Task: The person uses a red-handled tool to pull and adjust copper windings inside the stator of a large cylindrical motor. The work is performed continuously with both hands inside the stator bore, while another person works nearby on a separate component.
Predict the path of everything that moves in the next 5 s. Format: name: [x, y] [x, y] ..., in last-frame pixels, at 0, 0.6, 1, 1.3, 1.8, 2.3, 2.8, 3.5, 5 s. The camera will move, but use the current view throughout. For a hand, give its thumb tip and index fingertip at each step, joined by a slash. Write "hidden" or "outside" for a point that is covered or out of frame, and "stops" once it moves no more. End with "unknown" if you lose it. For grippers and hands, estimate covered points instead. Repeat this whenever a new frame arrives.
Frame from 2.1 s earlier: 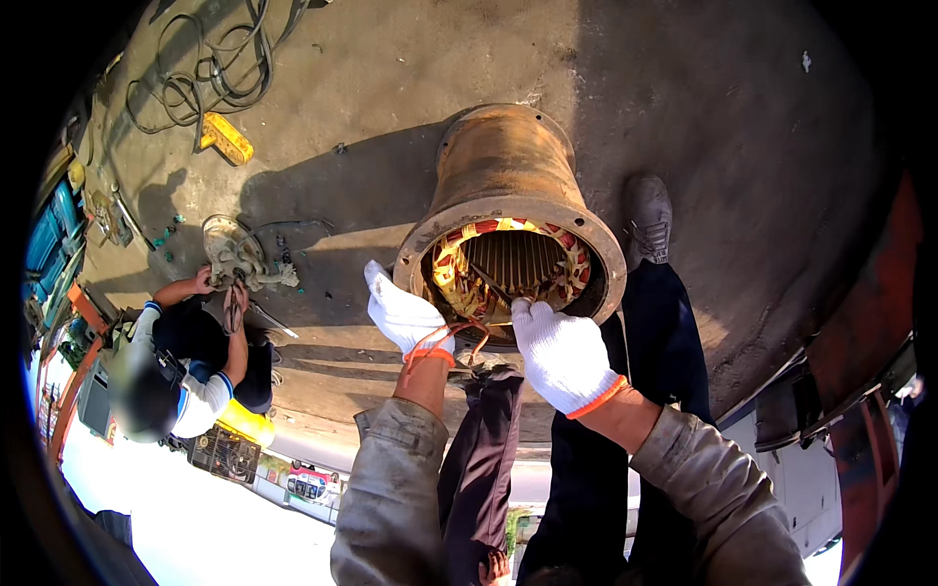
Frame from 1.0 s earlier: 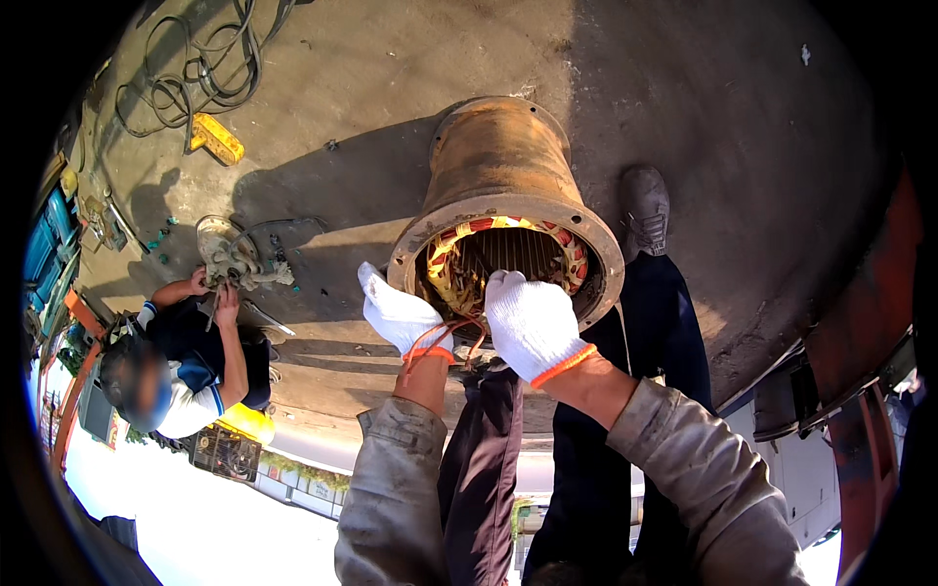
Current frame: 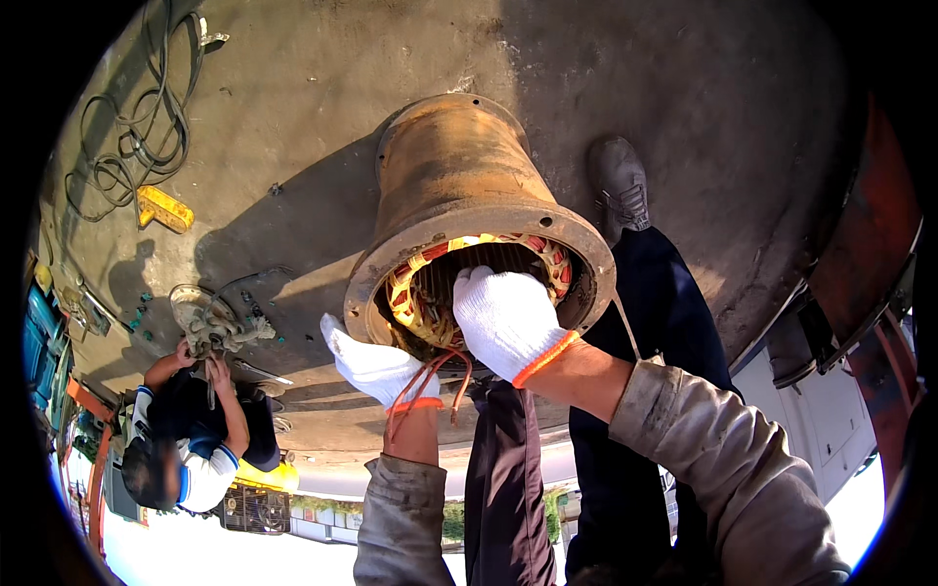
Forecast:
left hand: [335, 327]/[335, 308] [332, 322]/[336, 301] [321, 325]/[340, 306] [325, 325]/[342, 307] [319, 325]/[345, 308] [317, 325]/[351, 302] [323, 323]/[354, 310] [319, 317]/[356, 298] [342, 331]/[330, 318]
right hand: [471, 306]/[478, 299] [464, 298]/[463, 279] [484, 309]/[485, 292] [484, 309]/[483, 285] [498, 337]/[494, 310] [486, 329]/[487, 307] [518, 367]/[510, 331] [512, 342]/[502, 307] [512, 358]/[499, 321]

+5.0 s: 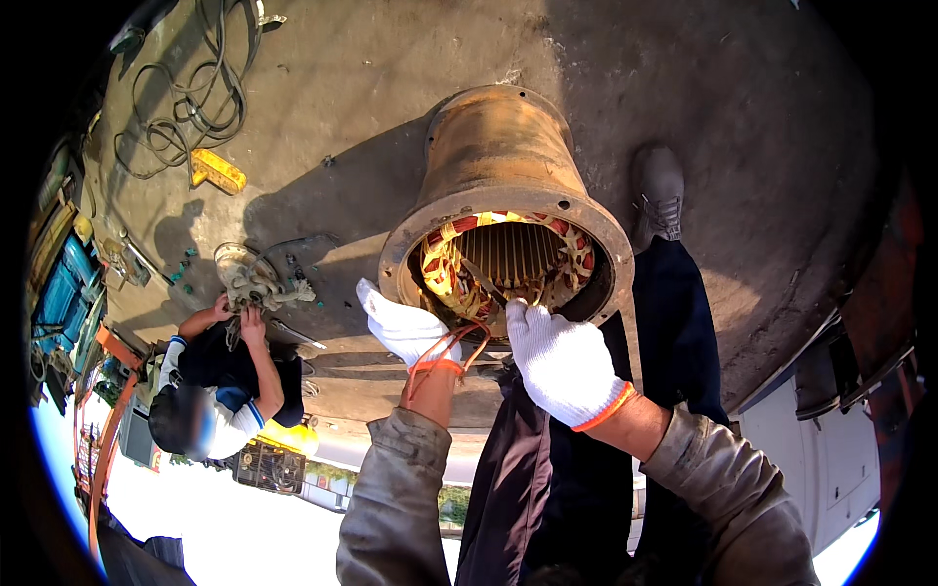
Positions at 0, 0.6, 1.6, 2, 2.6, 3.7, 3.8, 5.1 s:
left hand: [377, 297]/[368, 285] [378, 290]/[368, 281] [366, 284]/[372, 272] [361, 292]/[380, 282] [368, 277]/[393, 271] [383, 295]/[383, 276] [381, 292]/[380, 274] [367, 297]/[364, 284]
right hand: [532, 340]/[523, 303] [526, 347]/[522, 310] [522, 332]/[517, 296] [523, 359]/[520, 324] [505, 309]/[500, 272] [483, 275]/[485, 262] [482, 273]/[483, 261] [511, 334]/[508, 294]

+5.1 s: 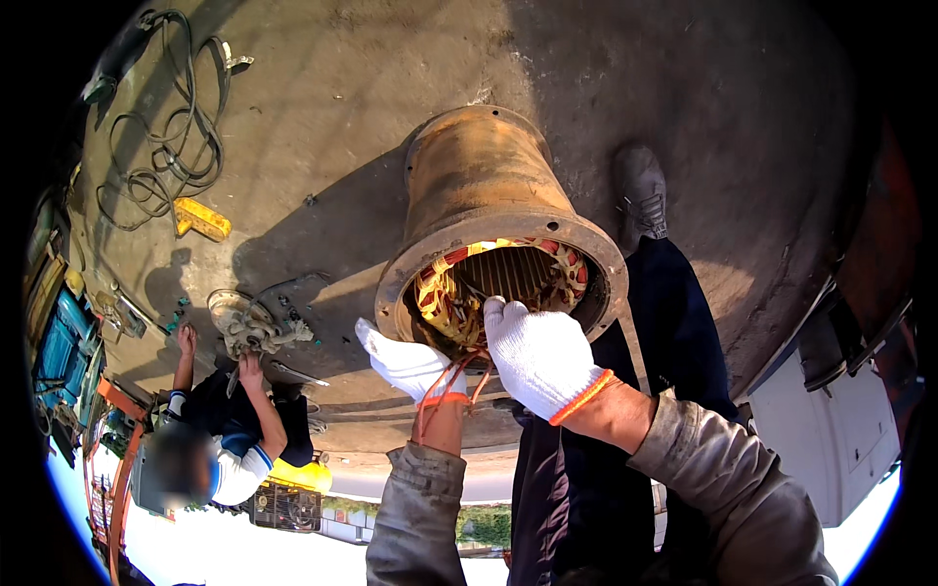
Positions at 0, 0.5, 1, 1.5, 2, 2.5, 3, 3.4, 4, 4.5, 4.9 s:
left hand: [364, 334]/[360, 321] [362, 329]/[363, 314] [358, 321]/[352, 308] [360, 323]/[351, 311] [358, 326]/[349, 314] [362, 322]/[353, 311] [368, 321]/[358, 312] [366, 319]/[357, 310] [370, 312]/[358, 306] [339, 295]/[320, 279] [350, 298]/[322, 286]
right hand: [512, 356]/[504, 317] [520, 376]/[507, 338] [504, 351]/[503, 314] [492, 322]/[489, 294] [476, 300]/[476, 278] [471, 299]/[469, 273] [487, 326]/[482, 291] [478, 328]/[477, 296] [488, 328]/[486, 298] [506, 368]/[499, 326] [490, 358]/[488, 319]

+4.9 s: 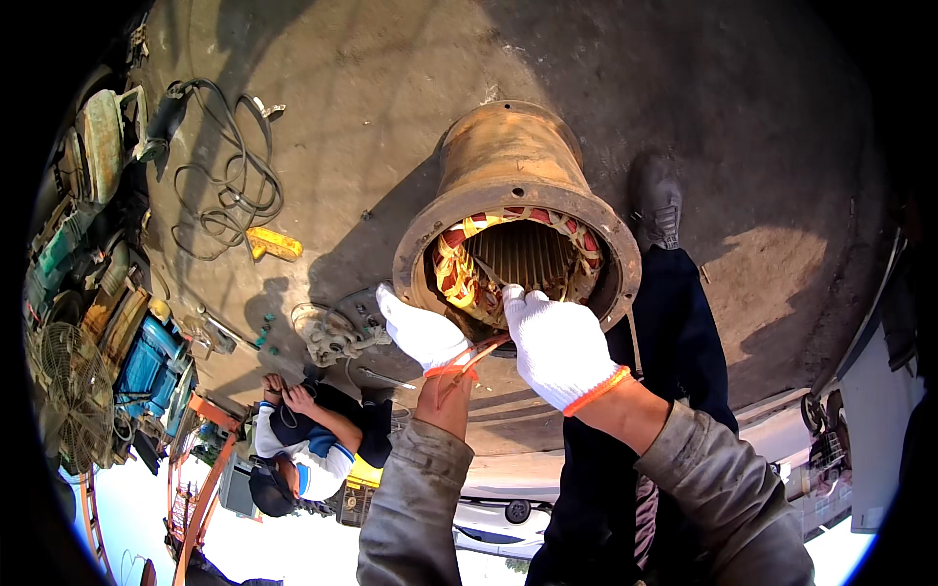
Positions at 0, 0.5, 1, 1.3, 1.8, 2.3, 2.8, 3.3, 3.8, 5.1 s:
left hand: [401, 292]/[376, 285] [399, 296]/[375, 288] [393, 298]/[375, 286] [394, 298]/[374, 286] [402, 291]/[369, 288] [392, 294]/[376, 283] [453, 293]/[453, 274] [399, 302]/[380, 289] [411, 305]/[384, 291] [400, 291]/[383, 282]
right hand: [528, 337]/[523, 299] [540, 348]/[524, 301] [535, 347]/[521, 302] [541, 355]/[524, 306] [516, 314]/[516, 289] [501, 285]/[502, 265] [501, 284]/[501, 265] [515, 311]/[513, 278] [508, 303]/[510, 284] [514, 349]/[510, 311]

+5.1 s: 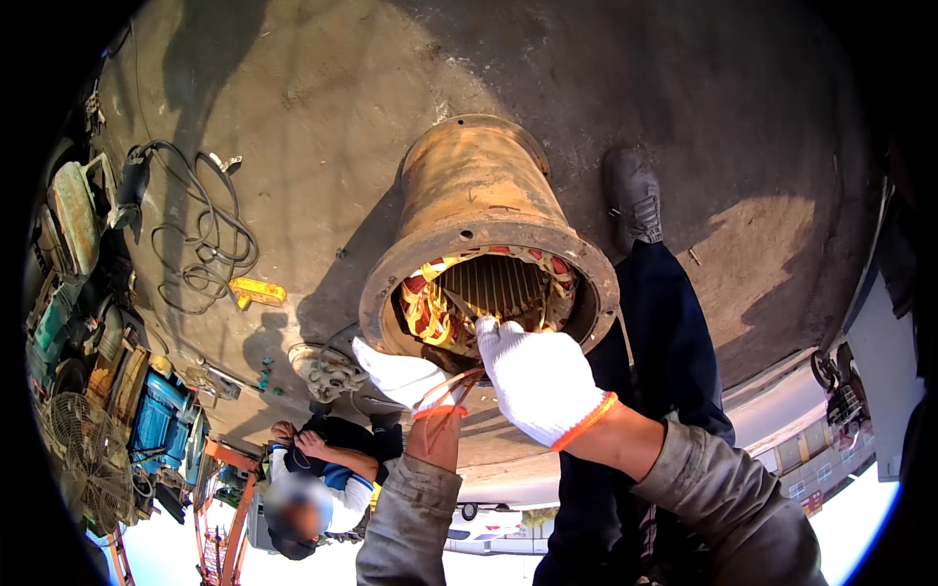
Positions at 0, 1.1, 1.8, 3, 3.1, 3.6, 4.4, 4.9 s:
thin metal blade tool: [462, 305] [468, 324] [468, 293] [465, 308] [469, 316] [457, 299] [467, 310] [460, 311]
left hand: [390, 327]/[373, 318] [382, 333]/[360, 327] [379, 334]/[367, 319] [368, 335]/[359, 320] stops
right hand: [506, 373]/[498, 335] [515, 378]/[498, 329] [481, 316]/[488, 307] [513, 369]/[499, 321] [520, 379]/[501, 330] [498, 364]/[485, 315] [507, 366]/[494, 318] [507, 379]/[492, 327]

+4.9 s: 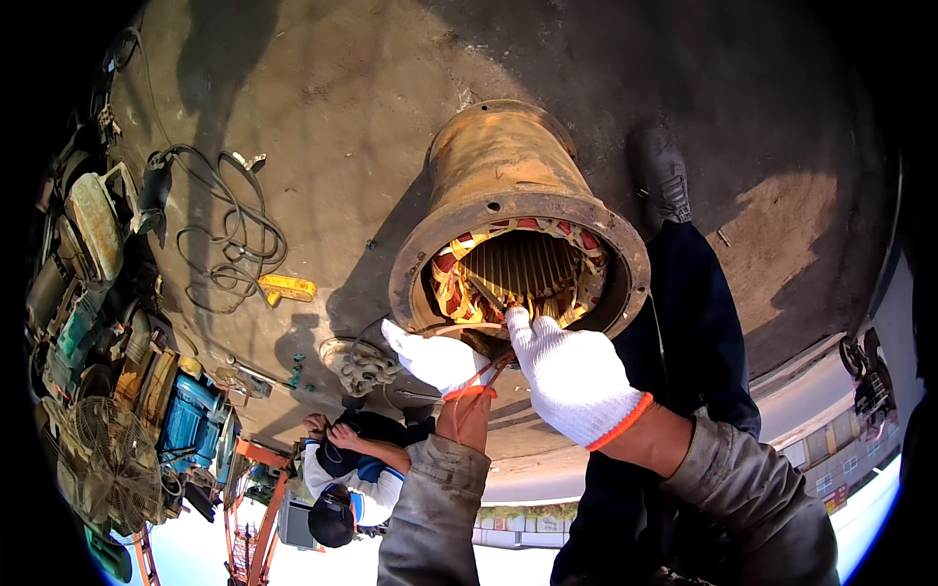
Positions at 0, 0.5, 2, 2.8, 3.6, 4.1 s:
left hand: [391, 331]/[383, 313] [390, 330]/[384, 312] [382, 292]/[397, 267] [350, 279]/[365, 261] [354, 280]/[376, 261] [352, 276]/[369, 258]
right hand: [541, 365]/[523, 311] [530, 351]/[527, 314] [511, 340]/[519, 324] [485, 279]/[484, 275] [492, 279]/[493, 274] [493, 294]/[488, 282]

